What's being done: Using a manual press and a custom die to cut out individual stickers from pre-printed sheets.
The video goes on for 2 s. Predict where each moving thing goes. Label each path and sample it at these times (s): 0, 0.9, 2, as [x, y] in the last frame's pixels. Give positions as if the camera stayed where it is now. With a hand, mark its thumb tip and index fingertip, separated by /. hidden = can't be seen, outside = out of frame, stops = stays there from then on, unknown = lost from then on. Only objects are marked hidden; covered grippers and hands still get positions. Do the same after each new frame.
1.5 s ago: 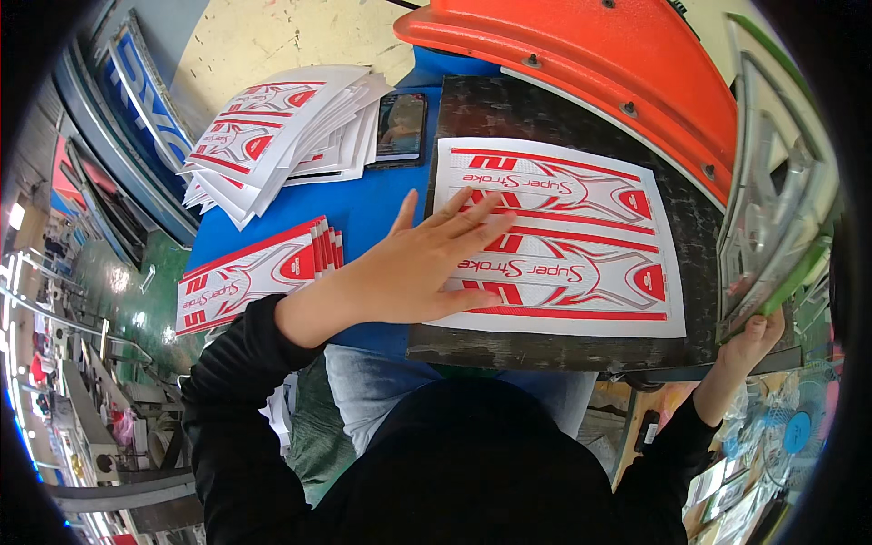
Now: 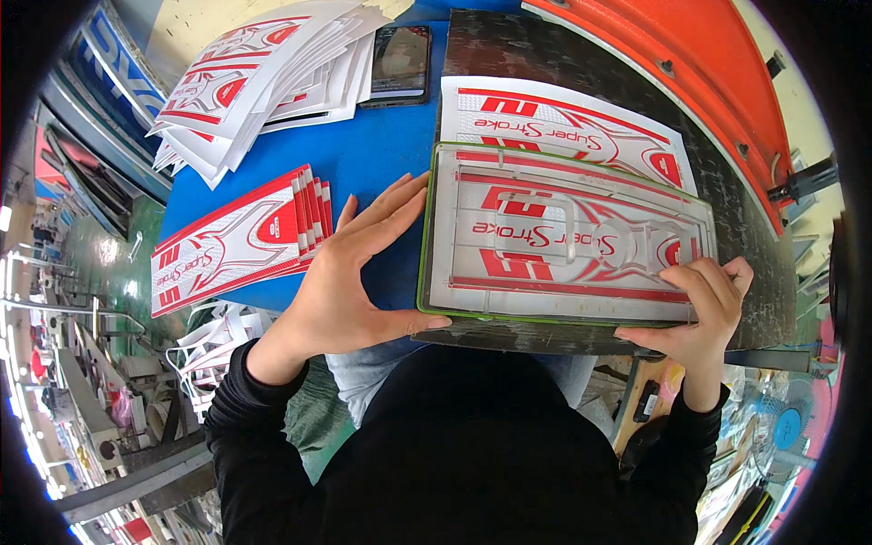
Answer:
left hand: [430, 327]/[425, 191] [404, 318]/[407, 195] [411, 330]/[381, 193]
right hand: [620, 325]/[672, 280] [650, 334]/[699, 238] unknown

